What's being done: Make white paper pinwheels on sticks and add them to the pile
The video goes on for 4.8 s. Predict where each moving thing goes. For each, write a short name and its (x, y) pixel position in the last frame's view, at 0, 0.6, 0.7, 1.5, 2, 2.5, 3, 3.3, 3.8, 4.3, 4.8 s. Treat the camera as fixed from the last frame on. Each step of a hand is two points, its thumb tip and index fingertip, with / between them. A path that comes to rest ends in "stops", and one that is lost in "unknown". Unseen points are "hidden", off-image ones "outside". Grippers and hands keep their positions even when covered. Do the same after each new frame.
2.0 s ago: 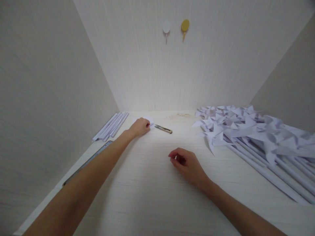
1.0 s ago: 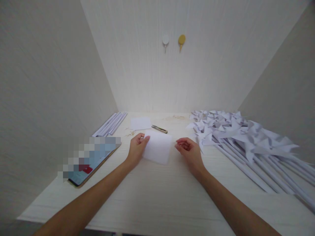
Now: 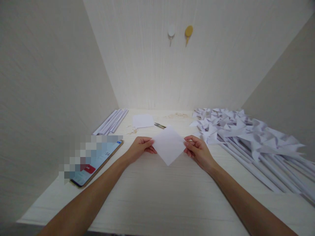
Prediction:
square white paper sheet: (168, 146) (173, 153) (173, 154) (172, 170) (176, 166) (177, 164) (178, 164) (179, 165) (176, 146) (164, 143) (157, 146)
left hand: (157, 141)/(158, 145) (156, 150)/(160, 147) (156, 151)/(160, 149) (182, 169)/(180, 166) (180, 171)/(180, 164) (180, 169)/(179, 166) (180, 169)/(179, 166) (182, 171)/(181, 165) (162, 141)/(163, 137) (150, 133)/(153, 130) (147, 129)/(152, 132)
right hand: (183, 142)/(184, 142) (189, 148)/(188, 147) (191, 148)/(190, 149) (176, 154)/(188, 157) (176, 145)/(178, 148) (177, 145)/(176, 148) (179, 145)/(178, 147) (180, 144)/(180, 146) (190, 136)/(191, 141) (179, 143)/(183, 148) (172, 152)/(179, 159)

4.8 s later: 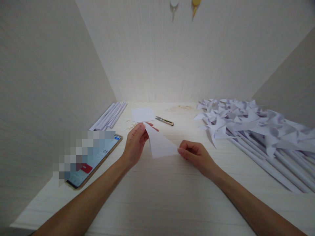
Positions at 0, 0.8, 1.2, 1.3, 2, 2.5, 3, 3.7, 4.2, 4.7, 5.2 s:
square white paper sheet: (159, 144) (165, 157) (177, 180) (178, 181) (182, 183) (182, 166) (180, 150) (180, 154) (181, 155) (181, 156) (177, 150)
left hand: (146, 124)/(152, 128) (170, 147)/(163, 130) (185, 173)/(178, 140) (185, 174)/(179, 140) (187, 175)/(177, 140) (188, 161)/(177, 131) (180, 141)/(175, 144) (181, 144)/(175, 148) (181, 145)/(176, 148) (181, 146)/(176, 149) (175, 139)/(172, 143)
right hand: (176, 150)/(184, 157) (174, 158)/(183, 165) (171, 150)/(175, 155) (171, 151)/(176, 156) (170, 155)/(177, 157) (173, 144)/(179, 143) (182, 129)/(186, 132) (186, 129)/(185, 135) (187, 129)/(183, 132) (188, 129)/(185, 135) (178, 133)/(180, 142)

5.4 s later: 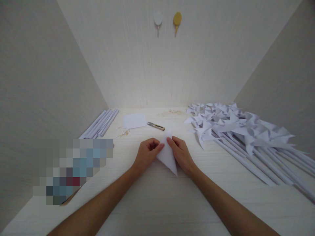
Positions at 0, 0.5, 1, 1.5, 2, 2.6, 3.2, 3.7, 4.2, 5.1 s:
square white paper sheet: (167, 155) (161, 163) (154, 156) (158, 141) (163, 140) (164, 140) (165, 140) (163, 141) (161, 141) (161, 149)
left hand: (166, 144)/(161, 147) (161, 138)/(163, 140) (153, 133)/(153, 136) (143, 128)/(146, 130) (146, 130)/(150, 131) (147, 130)/(152, 131) (148, 130)/(153, 132) (148, 132)/(154, 130) (145, 130)/(153, 130) (149, 132)/(152, 136)
right hand: (166, 138)/(169, 147) (158, 146)/(162, 155) (154, 152)/(159, 157) (168, 137)/(169, 136) (177, 132)/(175, 132) (180, 130)/(176, 132) (179, 129)/(175, 132) (177, 129)/(171, 131) (176, 128)/(169, 132) (173, 133)/(170, 138)

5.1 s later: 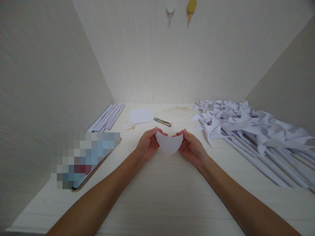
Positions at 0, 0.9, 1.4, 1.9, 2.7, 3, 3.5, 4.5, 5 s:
square white paper sheet: (169, 144) (175, 153) (174, 155) (175, 157) (181, 155) (183, 153) (181, 143) (186, 148) (174, 160)
left hand: (157, 127)/(160, 131) (171, 135)/(170, 146) (174, 141)/(170, 150) (174, 144)/(171, 152) (176, 147)/(171, 154) (177, 146)/(171, 155) (170, 141)/(167, 147) (173, 146)/(170, 151) (175, 144)/(168, 151)
right hand: (183, 128)/(178, 134) (181, 132)/(176, 140) (174, 135)/(174, 142) (171, 140)/(176, 145) (185, 128)/(186, 142) (190, 128)/(190, 141) (180, 133)/(183, 138) (191, 128)/(193, 136) (177, 134)/(183, 147)

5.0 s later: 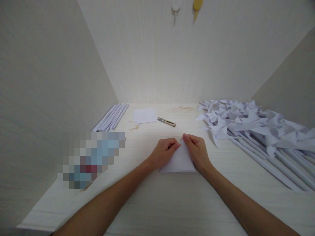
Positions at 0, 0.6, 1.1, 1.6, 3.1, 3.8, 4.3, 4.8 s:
square white paper sheet: (180, 161) (187, 151) (193, 143) (190, 149) (181, 144) (180, 137) (169, 137) (168, 136)
left hand: (180, 144)/(174, 152) (182, 144)/(173, 151) (178, 142)/(169, 150) (191, 160)/(185, 140) (179, 143)/(178, 141) (168, 131)/(163, 139) (156, 120)/(156, 129) (166, 129)/(163, 130)
right hand: (182, 134)/(189, 147) (193, 128)/(198, 141) (203, 124)/(206, 136) (195, 129)/(192, 136) (183, 137)/(186, 137) (188, 131)/(188, 133) (182, 140)/(191, 148) (179, 142)/(188, 150)

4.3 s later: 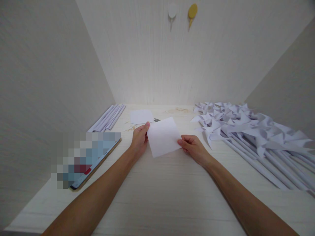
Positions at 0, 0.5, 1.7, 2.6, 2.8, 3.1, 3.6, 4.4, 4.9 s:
square white paper sheet: (164, 137) (163, 136) (168, 138) (172, 130) (170, 129) (169, 134) (169, 133) (171, 135) (172, 137)
left hand: (152, 121)/(151, 129) (161, 130)/(159, 131) (171, 139)/(171, 139) (160, 131)/(161, 133) (158, 129)/(157, 135) (161, 129)/(157, 127) (161, 130)/(158, 121) (164, 137)/(161, 128) (164, 136)/(162, 132)
right hand: (176, 140)/(185, 148) (173, 142)/(182, 151) (168, 142)/(173, 132) (182, 134)/(180, 134) (181, 134)/(181, 139) (181, 132)/(182, 138) (181, 133)/(181, 133) (180, 140)/(180, 130) (181, 138)/(182, 137)

